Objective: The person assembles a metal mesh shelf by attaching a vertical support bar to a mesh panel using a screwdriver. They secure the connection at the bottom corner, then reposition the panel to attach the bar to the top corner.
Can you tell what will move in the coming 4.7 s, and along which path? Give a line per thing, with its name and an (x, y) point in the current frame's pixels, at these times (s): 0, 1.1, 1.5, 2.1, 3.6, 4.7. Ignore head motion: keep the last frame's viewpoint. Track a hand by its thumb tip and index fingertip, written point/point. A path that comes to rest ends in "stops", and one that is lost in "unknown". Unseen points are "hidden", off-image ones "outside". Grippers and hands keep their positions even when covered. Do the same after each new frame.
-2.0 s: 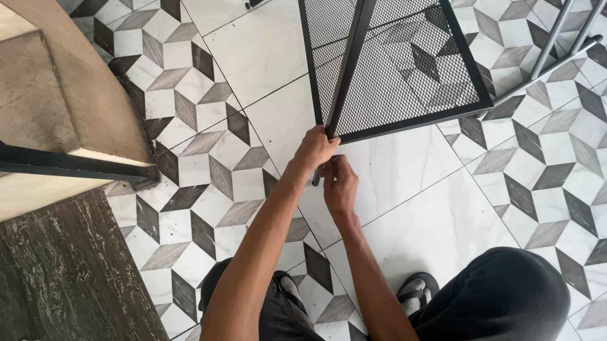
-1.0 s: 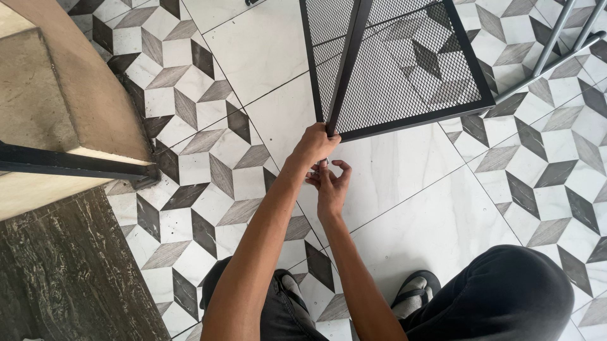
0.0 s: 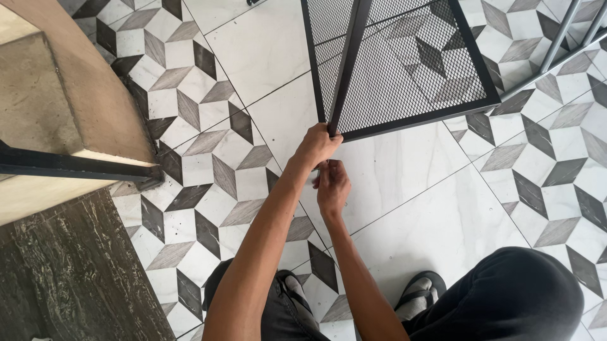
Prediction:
small metal hex key: (326, 164) (337, 162) (337, 161) (338, 158) hidden (340, 166)
right hand: (325, 160)/(321, 168) (337, 157)/(333, 166) (324, 160)/(327, 156) (334, 157)/(330, 164) (330, 160)/(330, 160) (340, 163)/(332, 169)

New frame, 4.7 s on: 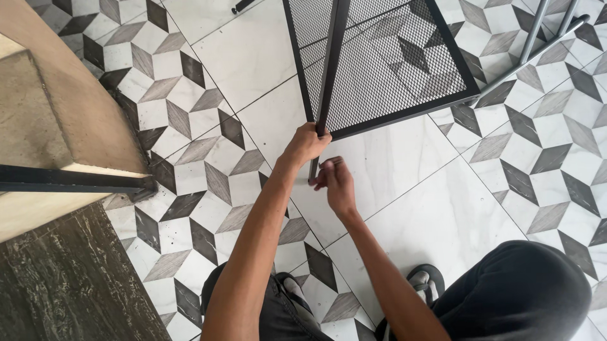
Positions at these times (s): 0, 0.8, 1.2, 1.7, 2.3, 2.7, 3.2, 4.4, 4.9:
right hand: (330, 161)/(323, 167) (329, 162)/(321, 166) (331, 159)/(323, 162) (322, 161)/(318, 161) (317, 165)/(313, 170) (333, 162)/(322, 167) (332, 164)/(324, 167) (312, 170)/(309, 165) (327, 157)/(317, 163)

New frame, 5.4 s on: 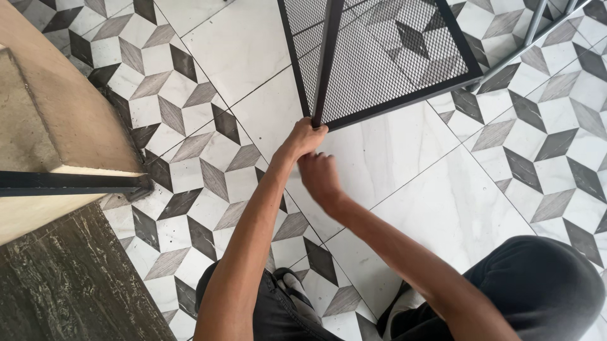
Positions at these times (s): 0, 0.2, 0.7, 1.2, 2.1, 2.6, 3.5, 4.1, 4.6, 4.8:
black metal mesh shelf with support bar: (372, 47) (374, 50) (373, 51) (376, 53) (375, 54) (373, 56) (375, 61) (376, 56) (376, 51) (372, 47)
small metal hex key: (326, 152) (327, 153) (329, 155) (330, 153) (328, 149) (326, 151) (311, 152) (329, 148) (320, 153) (326, 148)
left hand: (323, 128)/(317, 140) (321, 129)/(315, 141) (320, 128)/(313, 141) (320, 131)/(313, 143) (323, 128)/(318, 130) (320, 123)/(317, 127) (322, 131)/(314, 138) (322, 125)/(313, 134) stops
right hand: (311, 169)/(311, 161) (314, 170)/(311, 161) (330, 149)/(319, 157) (332, 150)/(321, 156) (331, 145)/(324, 151) (328, 148)/(318, 153) (308, 167)/(306, 160) (331, 145)/(319, 151) (324, 148)/(319, 152) (328, 145)/(315, 149)

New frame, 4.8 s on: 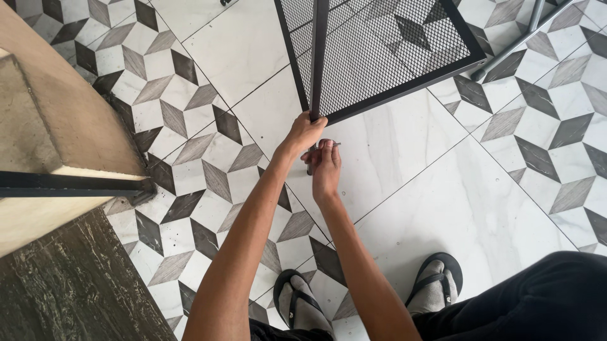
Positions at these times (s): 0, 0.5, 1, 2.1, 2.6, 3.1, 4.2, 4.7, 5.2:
black metal mesh shelf with support bar: (370, 40) (376, 39) (373, 38) (383, 43) (385, 48) (386, 59) (390, 68) (398, 60) (394, 55)
small metal hex key: (330, 145) (322, 147) (315, 149) (336, 146) (334, 144) hidden (340, 151) (343, 150) (334, 153)
left hand: (323, 118)/(318, 130) (326, 120)/(320, 131) (325, 121)/(318, 132) (337, 120)/(310, 112) (334, 118)/(332, 125) (340, 135)/(330, 138) (340, 137)/(330, 139) (333, 125)/(342, 130) (331, 124)/(343, 128)
right hand: (331, 142)/(319, 147) (317, 149)/(319, 143) (318, 150)/(322, 153) (339, 141)/(327, 147) (334, 141)/(323, 148) (322, 161)/(320, 155) (342, 149)/(330, 154) (346, 147)/(336, 151) (340, 150)/(334, 154)

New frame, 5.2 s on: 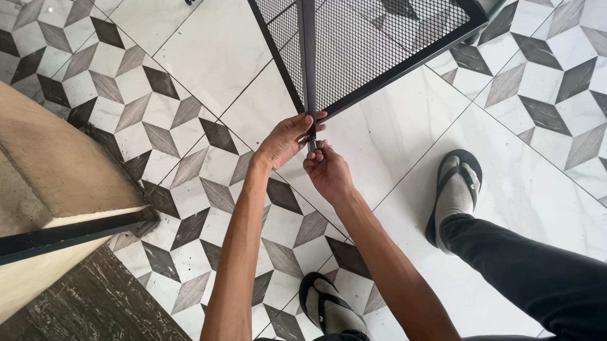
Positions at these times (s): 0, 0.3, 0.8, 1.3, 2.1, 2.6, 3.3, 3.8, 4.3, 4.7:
small metal hex key: (321, 145) (328, 146) (326, 144) (325, 142) (327, 139) (325, 139) (329, 146) (322, 142) (320, 147) (335, 141)
left hand: (308, 120)/(322, 118) (310, 121)/(322, 121) (310, 119)/(317, 124) (283, 102)/(304, 122) (284, 106)/(304, 126) (283, 103)/(304, 123) (284, 105)/(303, 121) (287, 102)/(310, 125) stops
right hand: (326, 140)/(321, 146) (332, 141)/(322, 147) (311, 153)/(306, 146) (327, 138)/(318, 148) (330, 135)/(318, 145) (328, 135)/(317, 145) (325, 140)/(321, 151) (314, 136)/(321, 144) (319, 143)/(320, 150) (320, 138)/(325, 142)

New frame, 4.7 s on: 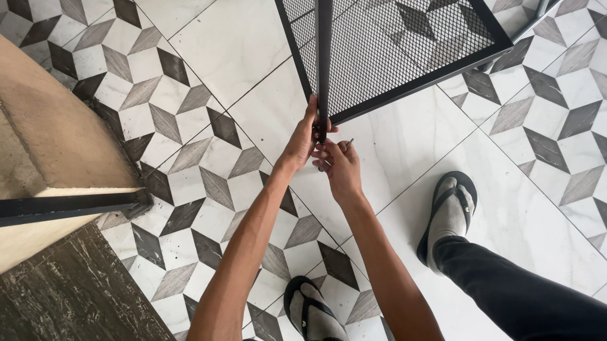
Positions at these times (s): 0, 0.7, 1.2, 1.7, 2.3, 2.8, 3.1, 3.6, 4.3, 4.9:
small metal hex key: (344, 148) (329, 156) (330, 143) (336, 140) (339, 143) (337, 145) stops
right hand: (330, 142)/(335, 148) (320, 150)/(330, 149) (323, 140)/(329, 148) (337, 143)/(331, 150) (344, 139)/(334, 146) (341, 144)/(333, 147) (339, 145)/(334, 146) (325, 155)/(320, 149) (342, 140)/(330, 144) (334, 142)/(326, 147)

